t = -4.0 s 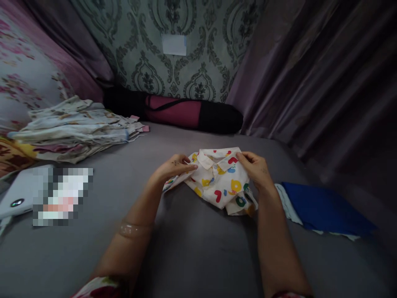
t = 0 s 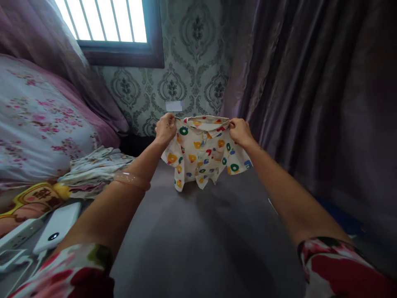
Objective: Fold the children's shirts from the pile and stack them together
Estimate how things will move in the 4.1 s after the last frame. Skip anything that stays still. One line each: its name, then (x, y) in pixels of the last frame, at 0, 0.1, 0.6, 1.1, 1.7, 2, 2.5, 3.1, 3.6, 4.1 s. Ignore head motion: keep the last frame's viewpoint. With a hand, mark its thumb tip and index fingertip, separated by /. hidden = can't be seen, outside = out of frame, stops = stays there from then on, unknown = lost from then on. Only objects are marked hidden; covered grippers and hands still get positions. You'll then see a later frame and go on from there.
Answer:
white children's shirt with colorful letter print: (202, 153) (204, 151) (206, 160) hidden (201, 232) (200, 224) (196, 210) stops
left hand: (174, 120)/(177, 120) (175, 118)/(178, 118) (163, 111)/(162, 109) (135, 101)/(133, 108) (175, 181)/(176, 182) (175, 179)/(176, 179) (176, 173)/(177, 174) (178, 172)/(173, 176) (185, 172)/(185, 173) unknown
right hand: (229, 124)/(224, 126) (231, 123)/(227, 125) (248, 118)/(246, 117) (269, 104)/(262, 112) (221, 178)/(221, 179) (218, 177)/(219, 179) (212, 174)/(213, 174) (210, 172)/(210, 176) (206, 172)/(206, 172) (215, 174)/(220, 179)

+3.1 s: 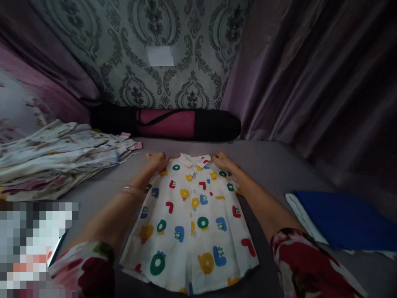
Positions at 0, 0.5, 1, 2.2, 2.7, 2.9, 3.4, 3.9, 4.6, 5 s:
left hand: (171, 157)/(165, 162) (180, 158)/(180, 158) unknown
right hand: (213, 158)/(212, 162) (207, 158)/(207, 158) (219, 161)/(225, 167) (217, 160)/(217, 162) (208, 157)/(208, 157) (209, 157)/(209, 157) (208, 173)/(209, 164) (236, 176)/(237, 167) (236, 229)/(245, 239) (241, 232)/(251, 243)

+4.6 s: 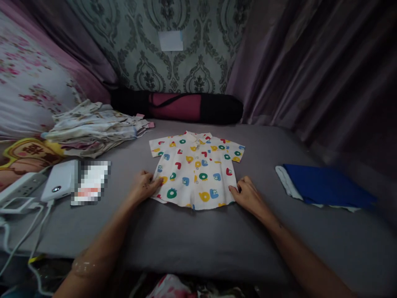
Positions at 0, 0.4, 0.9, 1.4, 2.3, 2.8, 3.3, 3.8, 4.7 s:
left hand: (162, 178)/(153, 185) (158, 178)/(150, 183) (164, 173)/(163, 173) (188, 161)/(185, 153) (188, 162)/(187, 160) (174, 193)/(176, 179) (190, 207)/(193, 198) (193, 212)/(195, 211) (229, 158)/(230, 160)
right hand: (231, 186)/(236, 193) (234, 188)/(241, 195) (229, 181)/(228, 179) (206, 166)/(210, 156) (208, 169)/(209, 158) (218, 205)/(212, 187) (203, 210)/(197, 204) (204, 198)/(198, 197) (236, 182)/(237, 186)

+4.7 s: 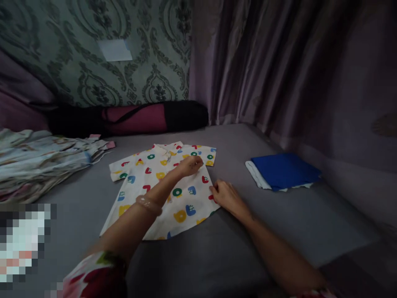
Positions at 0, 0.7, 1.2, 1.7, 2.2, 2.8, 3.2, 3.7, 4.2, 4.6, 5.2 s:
left hand: (201, 164)/(203, 165) (214, 154)/(215, 153) (201, 142)/(200, 143) (174, 150)/(172, 150) (171, 158)/(168, 146) (190, 218)/(196, 205) (193, 224)/(200, 209) (174, 205)/(179, 194) (165, 202)/(166, 192) stops
right hand: (212, 187)/(214, 191) (209, 198)/(211, 203) (207, 201)/(209, 203) (201, 211)/(196, 211) (195, 204)/(194, 208) (178, 167)/(180, 160) (178, 156)/(182, 150) (176, 153)/(180, 146) (167, 156)/(169, 150) (157, 158)/(159, 151) (169, 153)/(175, 145)

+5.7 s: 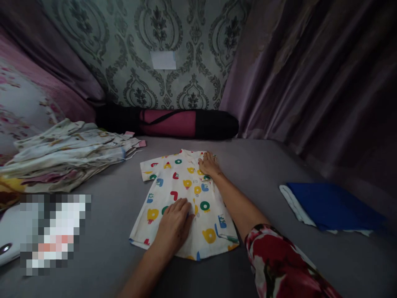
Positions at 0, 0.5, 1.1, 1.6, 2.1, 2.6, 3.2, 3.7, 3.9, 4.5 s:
white children's shirt with colorful letter print: (187, 195) (187, 195) (187, 195) (187, 195) (187, 195) (186, 197) (187, 194) (187, 195) (188, 195) (196, 198)
left hand: (190, 215)/(192, 207) (190, 215)/(192, 209) (191, 216)/(192, 209) (191, 216)/(192, 210) (184, 210)/(184, 205) (146, 202)/(143, 205) (149, 204)/(147, 206) (152, 204)/(150, 209) (153, 204)/(152, 208) (178, 205)/(176, 206)
right hand: (200, 160)/(206, 154) (197, 166)/(200, 158) (205, 179)/(209, 170) (208, 197)/(211, 183) (210, 222)/(212, 202) (174, 181)/(177, 189) (140, 173)/(144, 166) unknown

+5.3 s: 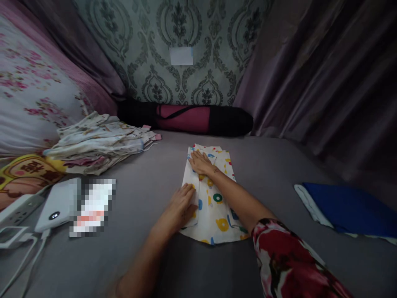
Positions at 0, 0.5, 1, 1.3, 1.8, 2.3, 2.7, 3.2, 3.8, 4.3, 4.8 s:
left hand: (194, 206)/(198, 192) (197, 217)/(198, 193) (191, 198)/(192, 189) (190, 198)/(191, 190) (191, 198)/(192, 192) (189, 196)/(192, 193) (173, 182)/(179, 181) (168, 180)/(173, 178) (167, 180)/(173, 177) (170, 181)/(175, 178) (193, 194)/(196, 191)
right hand: (190, 160)/(191, 154) (189, 153)/(190, 147) (186, 155)/(188, 149) (186, 156)/(188, 150) (194, 159)/(197, 152) (200, 157)/(201, 152) (197, 161)/(199, 153) (182, 173)/(185, 163) (173, 196)/(178, 181) (170, 217)/(173, 196) (209, 205)/(210, 187)

